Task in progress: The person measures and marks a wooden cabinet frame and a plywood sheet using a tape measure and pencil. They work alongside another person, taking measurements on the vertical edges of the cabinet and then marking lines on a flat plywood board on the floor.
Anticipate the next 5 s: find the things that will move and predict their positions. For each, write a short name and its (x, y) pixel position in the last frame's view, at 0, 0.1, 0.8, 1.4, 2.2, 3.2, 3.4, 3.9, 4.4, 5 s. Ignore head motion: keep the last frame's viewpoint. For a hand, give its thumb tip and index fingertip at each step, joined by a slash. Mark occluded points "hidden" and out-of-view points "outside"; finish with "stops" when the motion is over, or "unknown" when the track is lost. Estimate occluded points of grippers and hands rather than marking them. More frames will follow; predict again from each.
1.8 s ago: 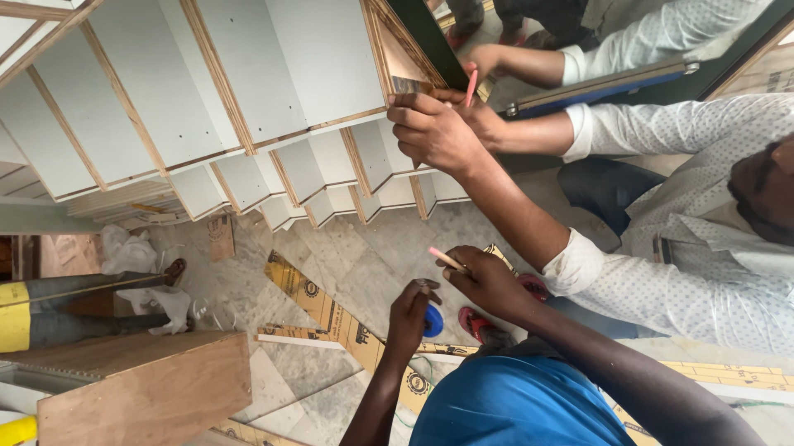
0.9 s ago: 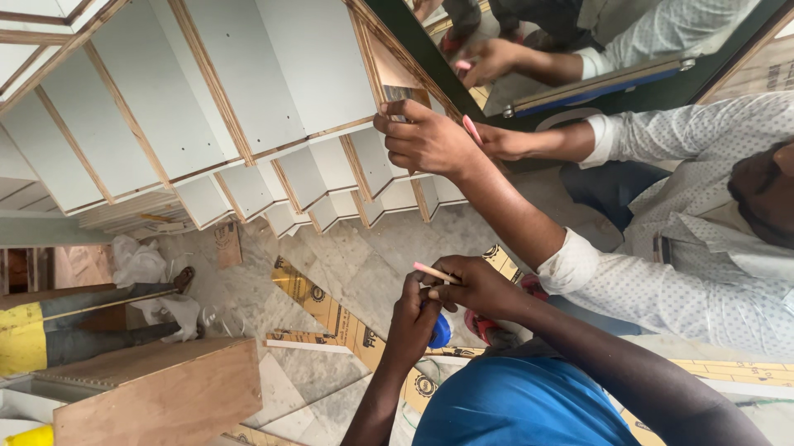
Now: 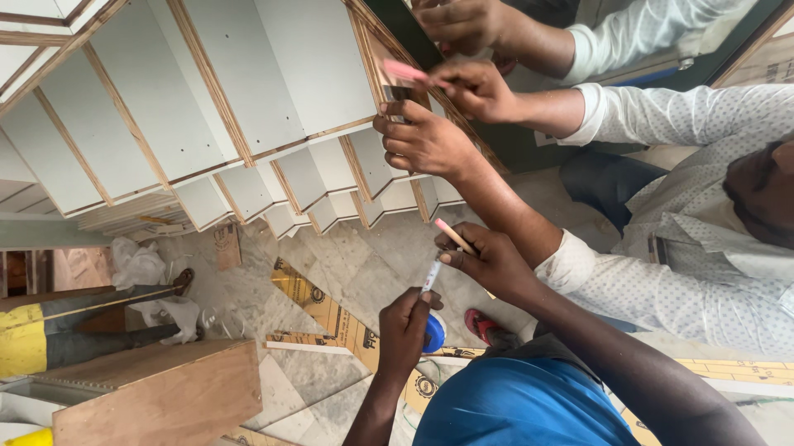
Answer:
blue tape measure: (432, 333) (429, 328) (417, 233) (432, 263) (410, 265) (432, 254) (434, 247) stops
pencil with pink end: (462, 243) (460, 238) (418, 195) (424, 228) (402, 228) (424, 218) (425, 212) stops
left hand: (425, 296)/(437, 300) (420, 289)/(433, 291) (395, 179)/(395, 187) (372, 91)/(364, 113) (372, 82)/(364, 104) (369, 84)/(367, 109) (370, 76)/(371, 98) stops
right hand: (442, 259)/(443, 243) (444, 255)/(445, 238) (417, 215)/(411, 208) (423, 239)/(419, 247) (400, 239)/(394, 245) (422, 229)/(417, 234) (424, 223)/(418, 229) (420, 221)/(415, 225) stops

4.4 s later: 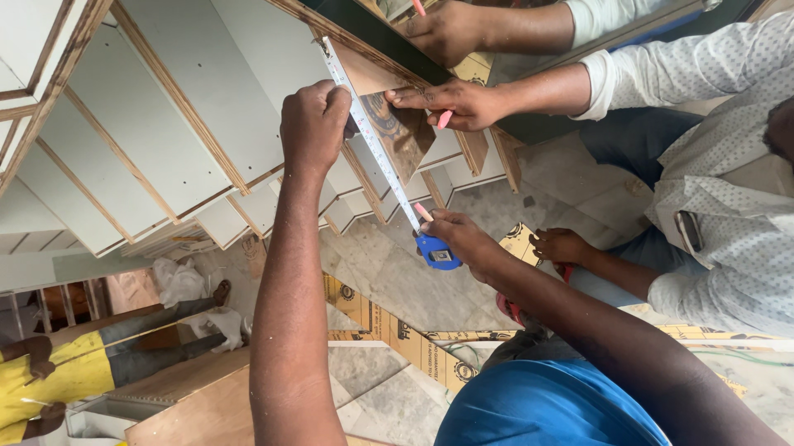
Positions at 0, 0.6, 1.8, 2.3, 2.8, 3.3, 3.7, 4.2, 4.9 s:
blue tape measure: (439, 251) (439, 253) (440, 251) (441, 251) (441, 250) (441, 251) (441, 250) (439, 248) (447, 282)
pencil with pink end: (426, 214) (426, 213) (427, 209) (427, 208) (427, 207) (426, 207) (426, 208) (425, 208) (434, 244)
left hand: (339, 87)/(349, 113) (339, 87)/(348, 114) (339, 86)/(343, 112) (339, 86)/(344, 113) (339, 85)/(343, 110) (338, 84)/(346, 112) (337, 87)/(343, 115) (338, 86)/(346, 114) (410, 241)/(409, 250)
right hand: (425, 226)/(421, 229) (426, 226)/(420, 230) (427, 222)/(420, 228) (428, 222)/(421, 226) (428, 221)/(420, 213) (429, 223)/(423, 212) (430, 219)/(421, 211) (437, 190)/(438, 192) (430, 255)/(426, 252)

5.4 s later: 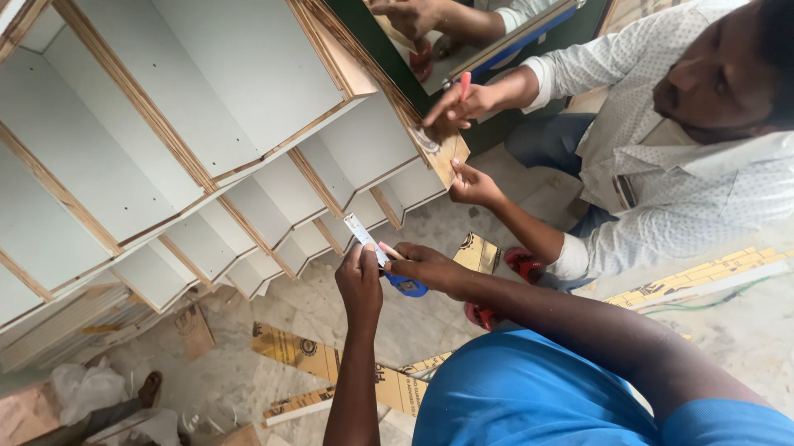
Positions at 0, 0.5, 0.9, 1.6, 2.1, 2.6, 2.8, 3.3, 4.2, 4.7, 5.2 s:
blue tape measure: (407, 284) (382, 301) (391, 310) (417, 292) (446, 274) (451, 268) (448, 267) (446, 265) (447, 264) (484, 254) (543, 279)
pencil with pink end: (392, 251) (371, 271) (379, 278) (409, 249) (438, 230) (438, 223) (438, 222) (435, 221) (436, 221) (477, 212) (548, 238)
small yellow printed sheet piece: (440, 154) (440, 154) (440, 154) (440, 154) (440, 154) (440, 154) (440, 154) (440, 154) (440, 154) (440, 154) (469, 198)
left hand: (367, 247)/(373, 258) (343, 263)/(349, 280) (352, 271)/(359, 284) (382, 246)/(384, 264) (417, 236)/(426, 229) (423, 231)/(437, 213) (421, 229)/(438, 211) (418, 226)/(435, 209) (421, 226)/(436, 208) (421, 215)/(418, 211) (433, 191)/(441, 196)
right hand: (389, 266)/(390, 269) (367, 283)/(368, 284) (375, 292)/(376, 295) (401, 264)/(402, 271) (429, 244)/(425, 248) (433, 239)/(433, 244) (432, 238)/(432, 242) (429, 235)/(427, 238) (429, 234)/(430, 241) (472, 227)/(465, 223) (535, 250)/(531, 248)

